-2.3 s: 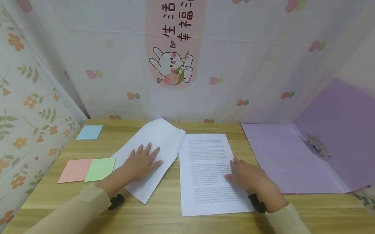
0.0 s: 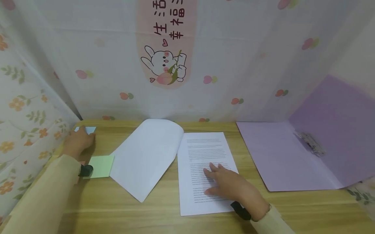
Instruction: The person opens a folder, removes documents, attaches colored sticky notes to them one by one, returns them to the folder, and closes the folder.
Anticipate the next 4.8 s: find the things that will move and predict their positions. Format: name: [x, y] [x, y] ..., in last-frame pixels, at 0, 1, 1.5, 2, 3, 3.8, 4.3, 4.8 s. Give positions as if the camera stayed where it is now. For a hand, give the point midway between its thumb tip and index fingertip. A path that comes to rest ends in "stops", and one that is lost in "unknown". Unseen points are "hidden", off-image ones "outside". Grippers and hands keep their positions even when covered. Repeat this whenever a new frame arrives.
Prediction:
blue sticky note pad: [86, 131] [88, 130] [90, 130] [104, 135] [149, 149] [172, 161] [171, 165] [172, 166]

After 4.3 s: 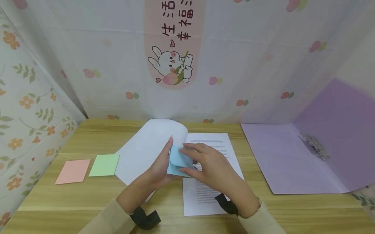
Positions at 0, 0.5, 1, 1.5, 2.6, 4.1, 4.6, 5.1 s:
blue sticky note pad: [178, 166] [179, 167] [179, 168] [181, 168] [182, 170] hidden hidden [59, 167]
single blue sticky note: [181, 157] [183, 154] [184, 155] [189, 154] [199, 150] [213, 136] [210, 138] [207, 140]
pink sticky note pad: [73, 172] [73, 172] [73, 172] [73, 172] [73, 172] [73, 172] [73, 172] [83, 167]
left hand: [184, 143] [184, 142] [187, 146] [188, 145] [192, 149] unknown
right hand: [182, 162] [188, 166] [190, 165] [194, 155] [209, 144] [222, 135] [217, 137] [215, 138]

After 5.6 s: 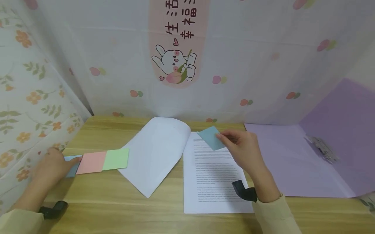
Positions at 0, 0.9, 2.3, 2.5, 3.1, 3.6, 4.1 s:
single blue sticky note: [212, 138] [212, 142] [210, 157] [210, 158] [210, 158] [205, 161] [206, 161]
left hand: [67, 157] [133, 147] [202, 149] [203, 151] [202, 154] [199, 152] [198, 152]
right hand: [220, 137] [221, 143] [217, 150] [218, 151] [217, 149] [213, 152] [213, 152]

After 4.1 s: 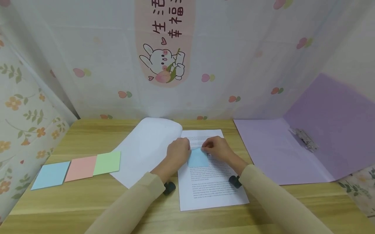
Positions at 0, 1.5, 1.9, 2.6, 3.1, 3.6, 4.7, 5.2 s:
single blue sticky note: [199, 158] hidden [200, 150] [199, 157] stops
green sticky note pad: [107, 163] [107, 163] [107, 163] [107, 163] [107, 163] [117, 165] [114, 171] [114, 171]
left hand: [191, 150] [192, 158] [191, 158] [192, 159] [152, 162] [152, 168] [132, 160] [130, 155]
right hand: [205, 149] [193, 156] [195, 159] [209, 159] [219, 165] [221, 173] unknown

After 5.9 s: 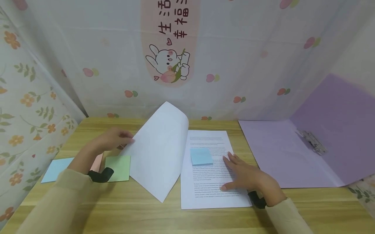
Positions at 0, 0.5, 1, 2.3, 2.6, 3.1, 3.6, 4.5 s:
stapled white printed document: [211, 169] [210, 168] [204, 167] [203, 165] [203, 165] [205, 164] [204, 165] [202, 165]
green sticky note pad: [118, 168] [119, 176] [120, 182] [120, 179] stops
left hand: [135, 142] [140, 137] [152, 141] [195, 160] [205, 162] [209, 162] [179, 144] [180, 142]

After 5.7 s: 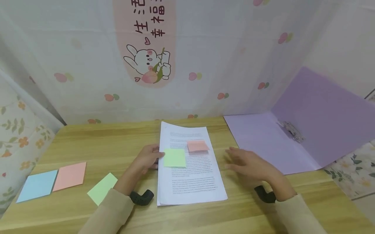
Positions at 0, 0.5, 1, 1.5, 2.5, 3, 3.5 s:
stapled white printed document: [189, 164] [184, 155] [182, 151] [181, 145] [181, 146] [170, 153] [153, 154]
purple folder with metal clip: [288, 133] [288, 132] [281, 135] [249, 141] [239, 146] [216, 148] [203, 151]
left hand: [165, 149] [161, 143] [158, 139] [155, 132] [156, 132] [144, 134] [130, 130]
right hand: [229, 158] [281, 161] [270, 166] [238, 175] [239, 180] [215, 184] [207, 175]

